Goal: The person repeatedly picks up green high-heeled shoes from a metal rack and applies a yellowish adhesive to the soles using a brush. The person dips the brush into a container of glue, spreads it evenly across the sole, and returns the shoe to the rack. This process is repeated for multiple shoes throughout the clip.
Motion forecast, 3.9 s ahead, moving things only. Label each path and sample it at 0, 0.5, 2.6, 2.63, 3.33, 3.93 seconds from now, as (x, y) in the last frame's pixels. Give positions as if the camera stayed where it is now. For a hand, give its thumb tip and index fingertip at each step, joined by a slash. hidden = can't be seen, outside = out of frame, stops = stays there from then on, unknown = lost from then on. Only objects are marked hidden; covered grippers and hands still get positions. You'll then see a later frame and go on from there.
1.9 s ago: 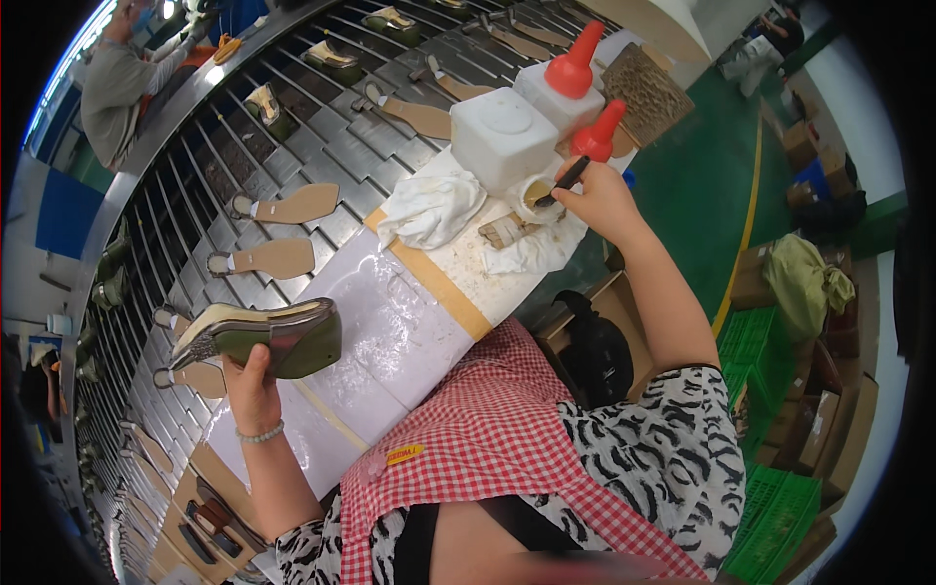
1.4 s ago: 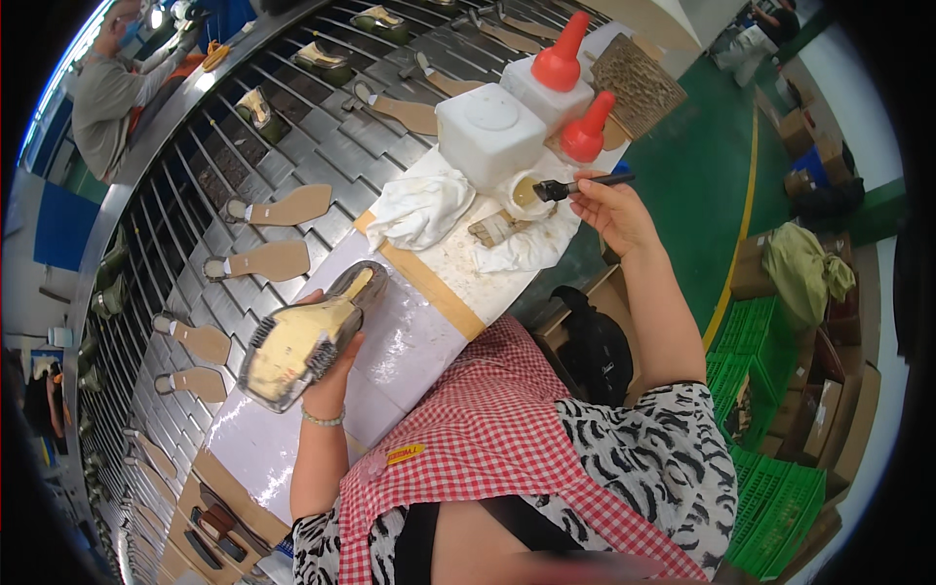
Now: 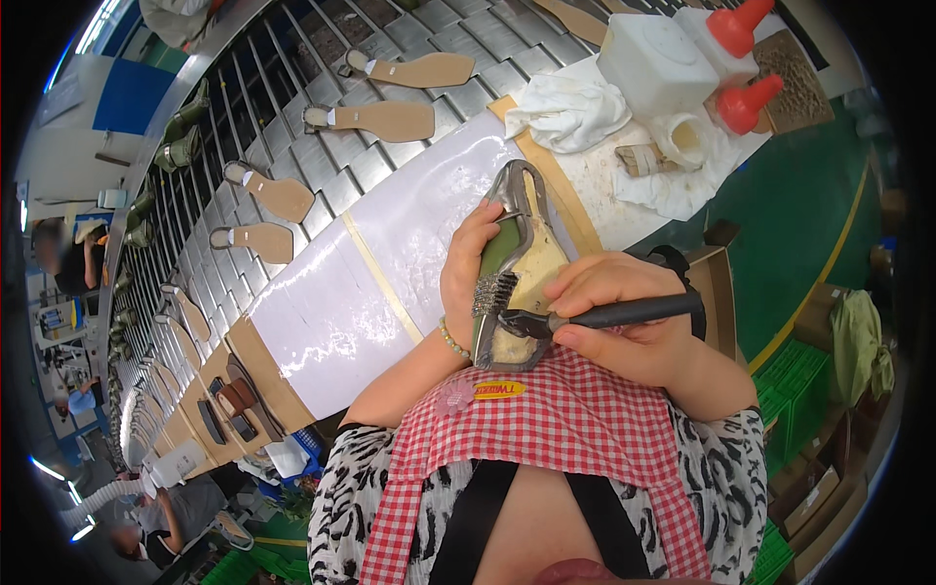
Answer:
black glue brush: (603, 314) (656, 230) (720, 145) (725, 146) (712, 141) (599, 290)
green high-heeled shoe: (515, 266) (446, 216) (437, 243) (438, 243) (439, 244) (498, 262)
left hand: (508, 260)/(492, 223) (467, 276)/(470, 189) (365, 251)/(462, 200) (364, 251)/(458, 199) (363, 231)/(474, 210) (431, 223)/(521, 227)
right hand: (567, 333)/(572, 309) (671, 233)/(651, 211) (706, 152)/(709, 143) (711, 151)/(713, 142) (737, 143)/(722, 152) (569, 321)/(570, 287)

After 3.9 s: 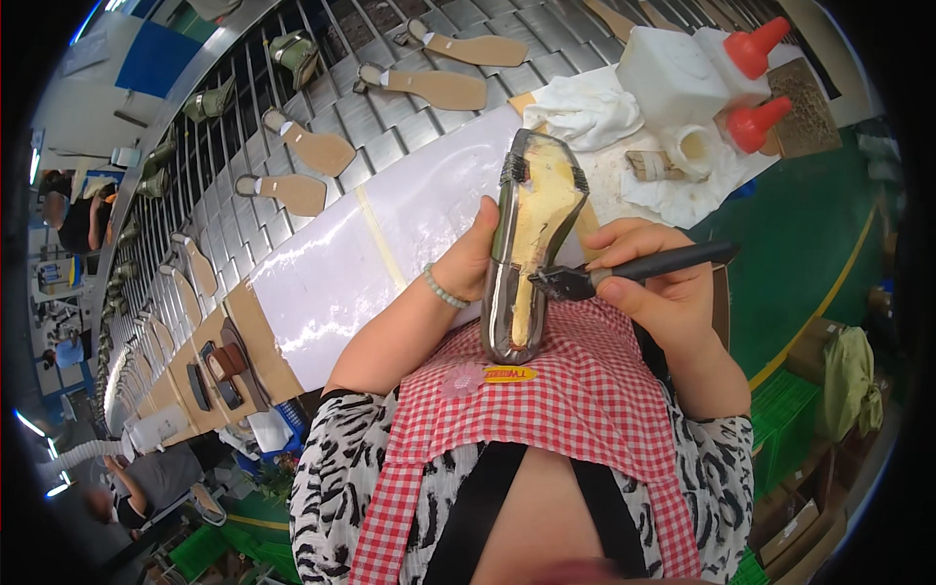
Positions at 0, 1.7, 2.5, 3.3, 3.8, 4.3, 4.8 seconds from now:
black glue brush: (636, 268) (566, 238) (569, 244) (650, 168) (634, 139) (652, 148) (723, 180)
green high-heeled shoe: (529, 241) (469, 290) (471, 292) outside outside stops
green high-heeled shoe: (294, 56) (294, 56) (294, 56) (294, 56) (294, 56) (308, 43) (273, 106)
left hand: (473, 193)/(554, 212) (485, 287)/(444, 269) (490, 290)/(449, 271) outside (340, 20)/(323, 10) (324, 65)/(301, 47) (193, 80)/(218, 61)
right hand: (605, 295)/(610, 262) (545, 250)/(546, 232) (544, 267)/(547, 251) (643, 186)/(635, 171) (628, 143)/(625, 141) (641, 155)/(639, 144) (699, 184)/(705, 171)

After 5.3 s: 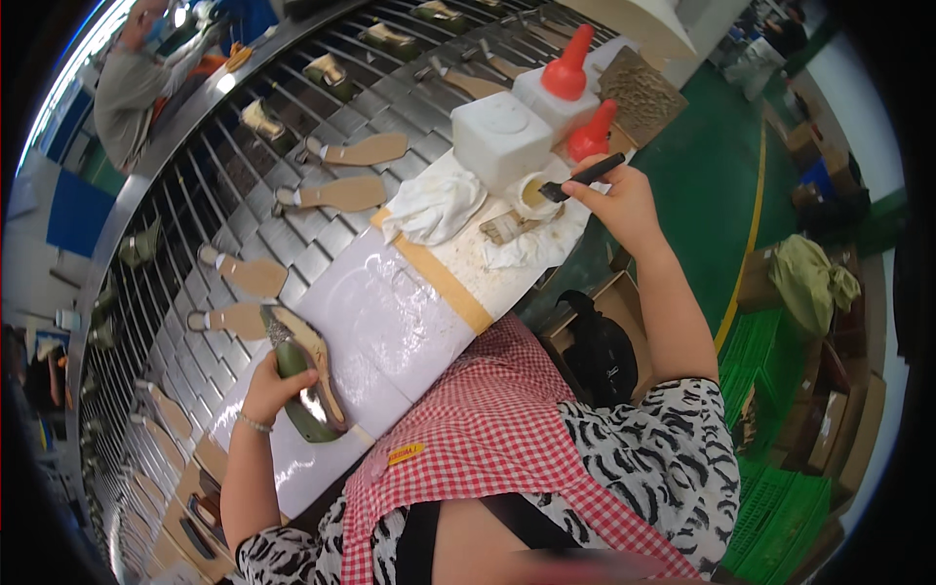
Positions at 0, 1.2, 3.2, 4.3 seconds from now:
black glue brush: (584, 175) (577, 189) (451, 313) (445, 338)
green high-heeled shoe: (303, 371) (319, 354) (342, 344) (406, 358)
left hand: (314, 379)/(299, 353) (361, 356)/(313, 301) (378, 371)/(343, 329) (404, 408)/(409, 355)
right hand: (569, 191)/(576, 179) (585, 183)/(580, 185) (446, 327)/(439, 302) (419, 362)/(412, 343)

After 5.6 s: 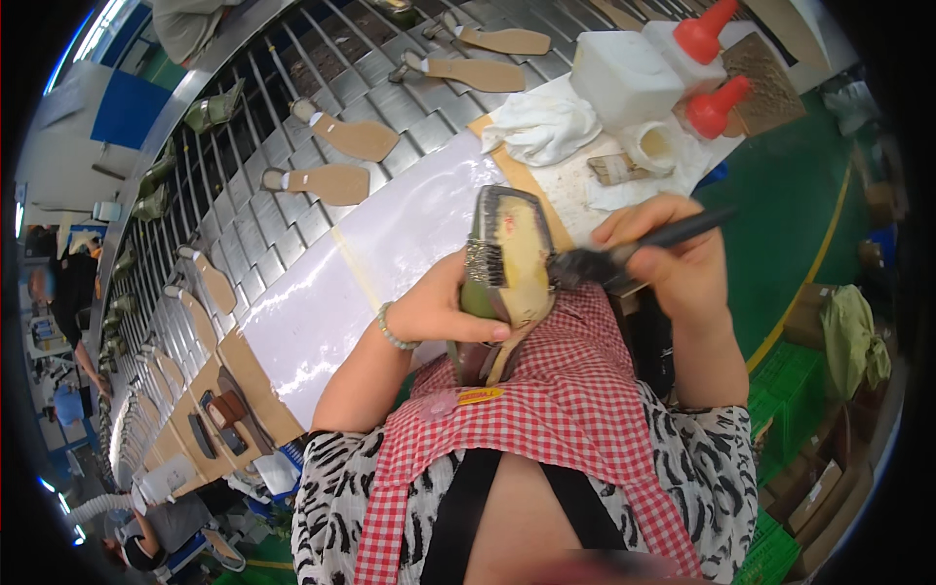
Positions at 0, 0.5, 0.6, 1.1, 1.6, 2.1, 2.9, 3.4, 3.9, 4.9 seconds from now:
black glue brush: (641, 244) (689, 140) (681, 142) (708, 148) (676, 146) (648, 231) (573, 326) (594, 231) (529, 251) (598, 232)
green high-heeled shoe: (505, 278) (434, 264) (431, 263) (429, 264) (428, 261) (475, 256) (486, 275) (402, 293) (435, 313) (307, 200)
left hand: (502, 333)/(518, 267) (413, 272)/(438, 239) (408, 271)/(436, 239) (407, 270)/(436, 238) (395, 258)/(432, 233) (439, 221)/(478, 218) (458, 248)/(482, 235) (448, 299)/(398, 240) (478, 324)/(414, 277) (268, 203)/(282, 170)
right hand: (632, 265)/(629, 234) (675, 148)/(685, 141) (670, 155)/(676, 147) (696, 150)/(697, 141) (697, 143)/(690, 159) (652, 237)/(641, 219) (544, 351)/(548, 331) (581, 235)/(580, 215) (504, 264)/(506, 249) (590, 245)/(581, 223)

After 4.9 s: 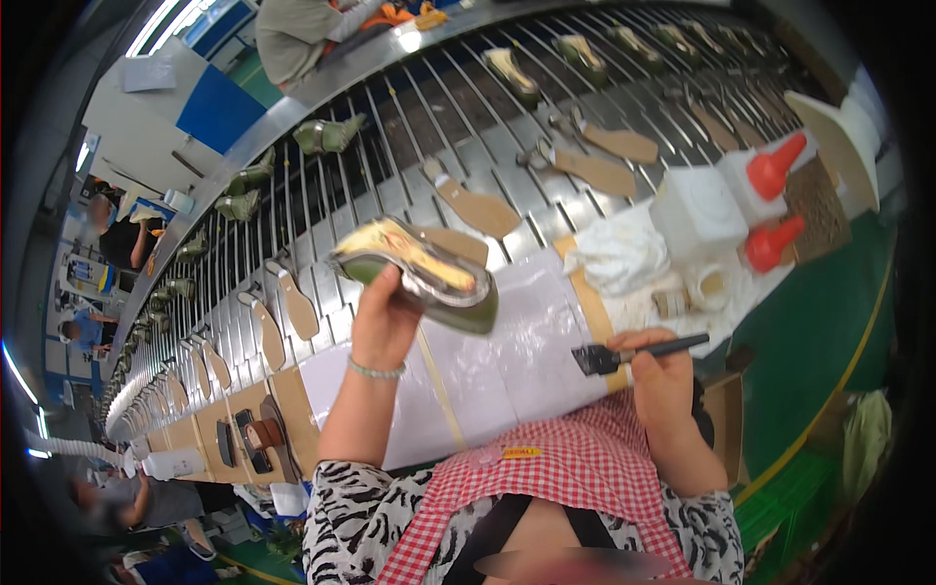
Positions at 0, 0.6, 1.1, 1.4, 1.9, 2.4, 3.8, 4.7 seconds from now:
black glue brush: (641, 351) (630, 295) (623, 265) (628, 264) (744, 283) (720, 277) (740, 304) (566, 448)
green high-heeled shoe: (415, 273) (429, 105) (448, 107) stops
green high-heeled shoe: (328, 133) (328, 133) (330, 137) (320, 152) (364, 234) (427, 362) (484, 386) (509, 400)
left hand: (386, 269)/(399, 241) (427, 110)/(419, 90) (333, 127)/(353, 129) (336, 147)/(337, 152) (298, 217)/(309, 212) (449, 359)/(444, 305) (503, 374)/(470, 338) (529, 394)/(496, 365)
right hand: (633, 360)/(629, 343) (624, 298)/(622, 292) (616, 270)/(621, 263) (616, 273)/(623, 262) (728, 289)/(741, 279) (710, 290)/(720, 283) (755, 304)/(744, 297) (536, 452)/(542, 436)

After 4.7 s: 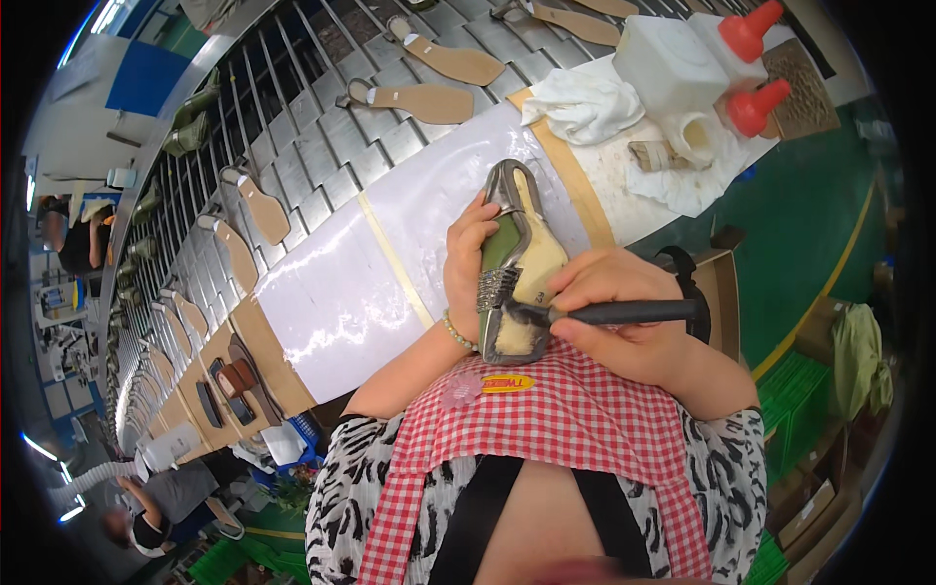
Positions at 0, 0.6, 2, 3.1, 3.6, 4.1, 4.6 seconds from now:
black glue brush: (603, 312) (664, 209) (751, 164) (715, 146) (646, 258) (604, 306) (637, 274)
green high-heeled shoe: (515, 263) (434, 207) (467, 243) (444, 237) (515, 251) (519, 263) (480, 237)
left hand: (534, 258)/(491, 222) (411, 251)/(461, 178) (412, 251)/(480, 226) (368, 222)/(481, 201) (465, 210)/(531, 223) (482, 221)/(539, 230) (422, 223)/(499, 210)
right hand: (564, 322)/(572, 298) (668, 215)/(644, 197) (735, 164)/(746, 158) (737, 147)/(730, 159) (627, 282)/(631, 253) (565, 321)/(576, 300) (620, 298)/(623, 263)

